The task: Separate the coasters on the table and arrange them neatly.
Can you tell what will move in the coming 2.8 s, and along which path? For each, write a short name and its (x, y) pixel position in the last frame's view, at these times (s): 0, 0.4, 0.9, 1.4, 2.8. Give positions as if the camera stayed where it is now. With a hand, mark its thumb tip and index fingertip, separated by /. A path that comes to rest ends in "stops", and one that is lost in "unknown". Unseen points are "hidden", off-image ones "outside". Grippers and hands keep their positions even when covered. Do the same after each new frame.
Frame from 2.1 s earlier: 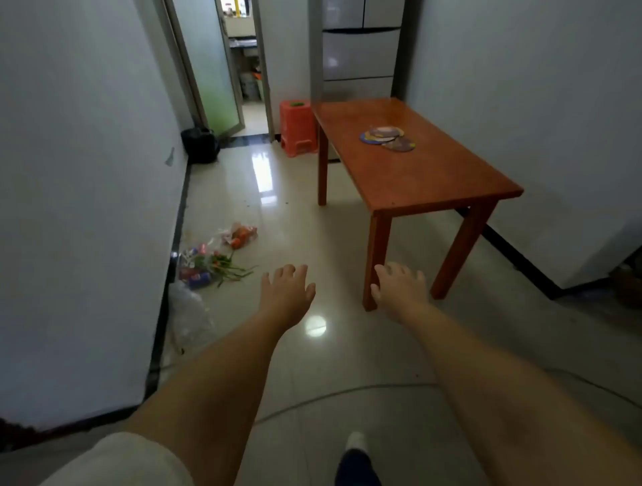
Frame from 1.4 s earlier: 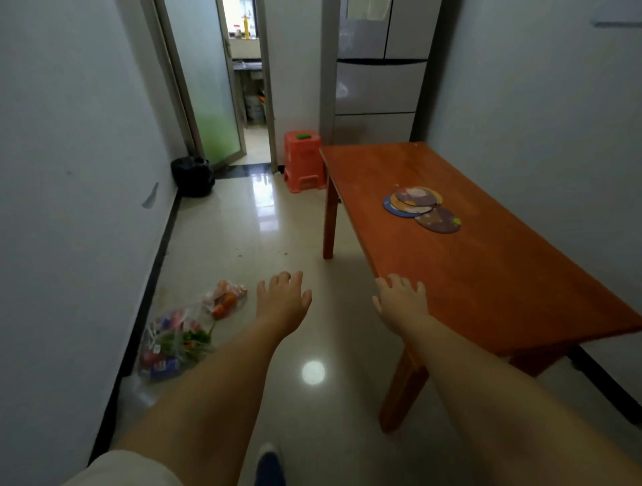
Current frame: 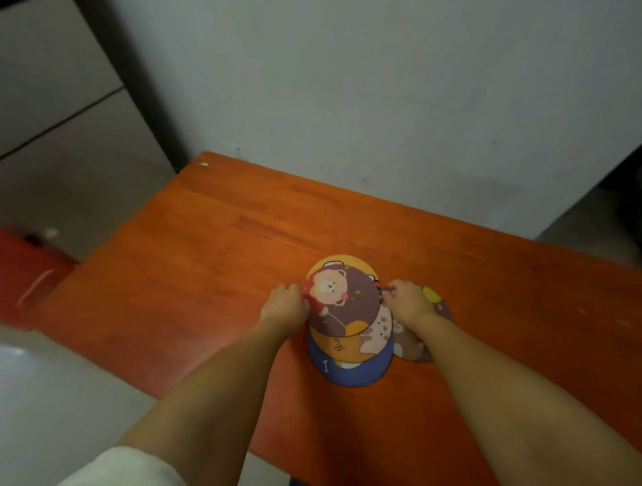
purple coaster with pink bear: (344, 300) (341, 299) (265, 293) (148, 310) (158, 317)
left hand: (304, 298)/(296, 293) (303, 291)/(298, 294) (230, 287)/(221, 290) (128, 298)/(122, 303) (314, 304)/(313, 300)
right hand: (384, 291)/(389, 288) (373, 288)/(377, 287) (302, 274)/(304, 276) (200, 296)/(201, 297) (389, 320)/(392, 333)

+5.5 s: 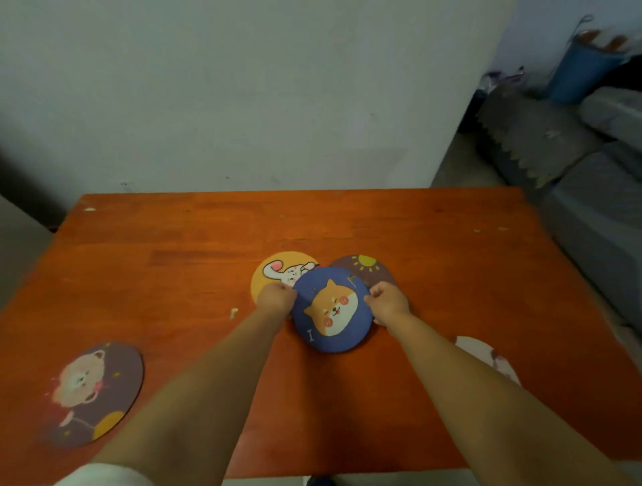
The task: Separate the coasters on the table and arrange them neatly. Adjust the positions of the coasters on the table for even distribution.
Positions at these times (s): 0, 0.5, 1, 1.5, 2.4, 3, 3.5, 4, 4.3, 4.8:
blue dog coaster: (332, 309) (554, 353) outside outside (560, 269) (525, 282) stops
left hand: (290, 295)/(288, 298) (500, 318)/(511, 330) outside outside (532, 299)/(537, 298) (504, 309)/(509, 314) (466, 218)/(459, 224) (436, 135)/(433, 139) (412, 140)/(406, 148) (369, 192)/(372, 195)
right hand: (367, 296)/(369, 298) (600, 350)/(603, 353) outside outside (536, 243)/(547, 237) (501, 261)/(492, 254) (474, 163)/(462, 165) (446, 91)/(439, 96) (409, 95)/(404, 100) (331, 141)/(326, 146)

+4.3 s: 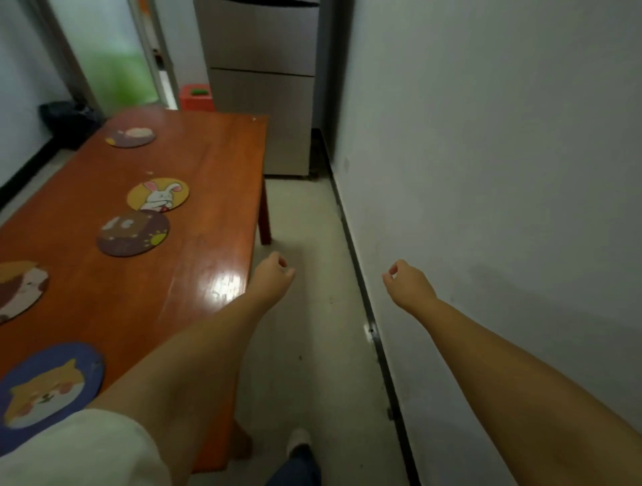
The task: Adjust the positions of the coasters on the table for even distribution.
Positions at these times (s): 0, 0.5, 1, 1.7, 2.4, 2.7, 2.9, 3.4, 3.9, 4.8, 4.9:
brown bear coaster with sun: (133, 233) (133, 233) (133, 233) (139, 232) (194, 282) (201, 298) (200, 300) (189, 302) stops
yellow rabbit coaster: (159, 195) (159, 195) (159, 195) (159, 195) (159, 195) (159, 195) (159, 195) (159, 195) (159, 195) (179, 160) (188, 154)
left hand: (291, 271)/(284, 269) (204, 216)/(195, 216) (135, 246)/(132, 252) (124, 249)/(121, 261) (171, 314)/(177, 310) (178, 329)/(183, 332) (178, 324)/(166, 337) (139, 241)/(135, 245) (147, 215)/(144, 221) (156, 171)/(158, 164) (167, 164)/(169, 157)
right hand: (386, 272)/(391, 277) (285, 195)/(290, 200) (180, 195)/(181, 200) (143, 213)/(146, 210) (197, 260)/(201, 252) (206, 272)/(209, 269) (204, 271)/(196, 265) (186, 207)/(179, 203) (177, 177)/(177, 178) (182, 148)/(186, 143) (189, 142)/(192, 140)

